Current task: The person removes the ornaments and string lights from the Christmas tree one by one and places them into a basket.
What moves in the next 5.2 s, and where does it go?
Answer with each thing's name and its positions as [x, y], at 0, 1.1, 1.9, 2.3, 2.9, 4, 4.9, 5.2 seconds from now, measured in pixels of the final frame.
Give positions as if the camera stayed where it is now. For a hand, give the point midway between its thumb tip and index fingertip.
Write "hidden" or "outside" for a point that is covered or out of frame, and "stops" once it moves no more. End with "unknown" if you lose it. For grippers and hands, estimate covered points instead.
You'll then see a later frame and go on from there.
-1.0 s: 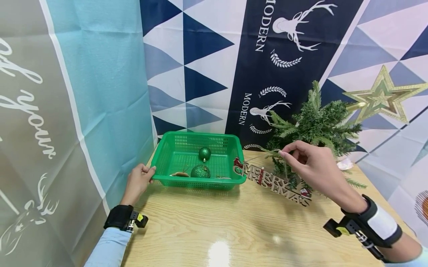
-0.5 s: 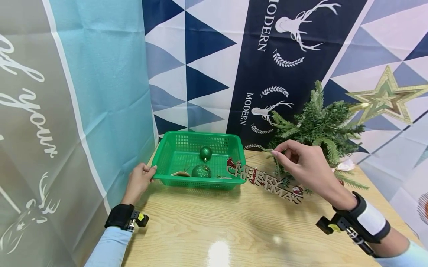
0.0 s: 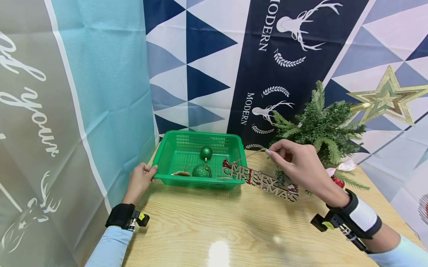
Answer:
wooden Merry Christmas sign: [259, 180] [239, 177] [227, 177] [223, 175] [217, 173] [210, 169] [212, 161] [206, 160]
right hand: [275, 154] [254, 152] [240, 153] [234, 152] [228, 149] [224, 141] [228, 135] [222, 139]

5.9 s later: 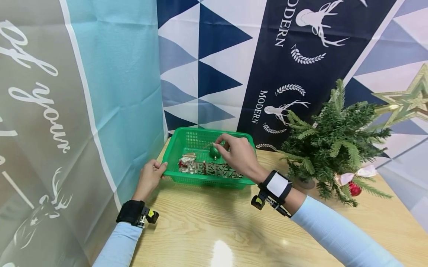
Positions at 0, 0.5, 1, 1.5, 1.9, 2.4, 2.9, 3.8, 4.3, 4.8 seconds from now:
pale pink ribbon bow: [356, 175] [356, 175] [356, 175] [356, 175] [349, 175] [346, 173] [350, 177] [331, 174] [321, 173] [315, 171]
right hand: [222, 146] [217, 163] [279, 172] [380, 177] [363, 178] [360, 178] [366, 185] [343, 180] [333, 179] [327, 176]

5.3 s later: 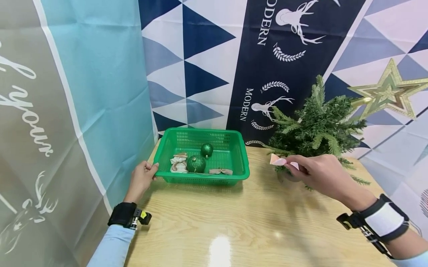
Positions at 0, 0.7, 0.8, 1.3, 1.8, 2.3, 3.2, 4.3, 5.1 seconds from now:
pale pink ribbon bow: [282, 161] [270, 159] [268, 158] [262, 158] [255, 157] [246, 159] [234, 158] [219, 161] [211, 164]
right hand: [294, 167] [279, 163] [278, 163] [274, 163] [267, 162] [260, 162] [245, 162] [231, 165] [226, 168]

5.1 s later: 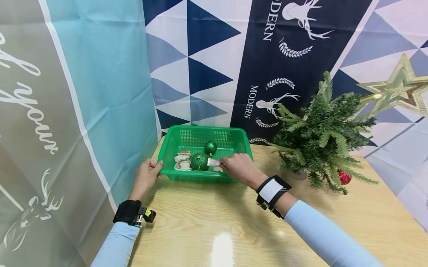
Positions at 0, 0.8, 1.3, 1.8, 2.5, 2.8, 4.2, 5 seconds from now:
gold star tree topper: [401, 88] [401, 88] [401, 88] [401, 88] [407, 88] outside [346, 104] [319, 111]
right hand: [230, 166] [228, 166] [250, 149] outside outside outside [374, 130] [347, 136]

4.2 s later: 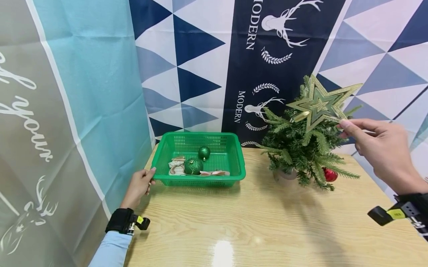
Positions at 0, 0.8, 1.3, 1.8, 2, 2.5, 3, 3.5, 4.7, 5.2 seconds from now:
gold star tree topper: [320, 105] [298, 112] [287, 116] [276, 120] [272, 120] [258, 125] [249, 131] [242, 137] [229, 148] [223, 154]
right hand: [348, 127] [325, 134] [313, 135] [303, 137] [297, 137] [284, 142] [274, 146] [265, 149] [250, 158] [244, 162]

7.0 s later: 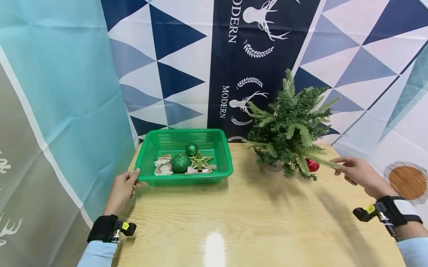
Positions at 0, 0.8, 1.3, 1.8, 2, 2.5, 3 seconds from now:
red ribbed bauble: [312, 165] [320, 158] [344, 157] [352, 161] [353, 158] [359, 165] [345, 171]
right hand: [337, 166] [336, 145] [361, 141] [376, 138] [382, 137] [387, 138] [372, 147]

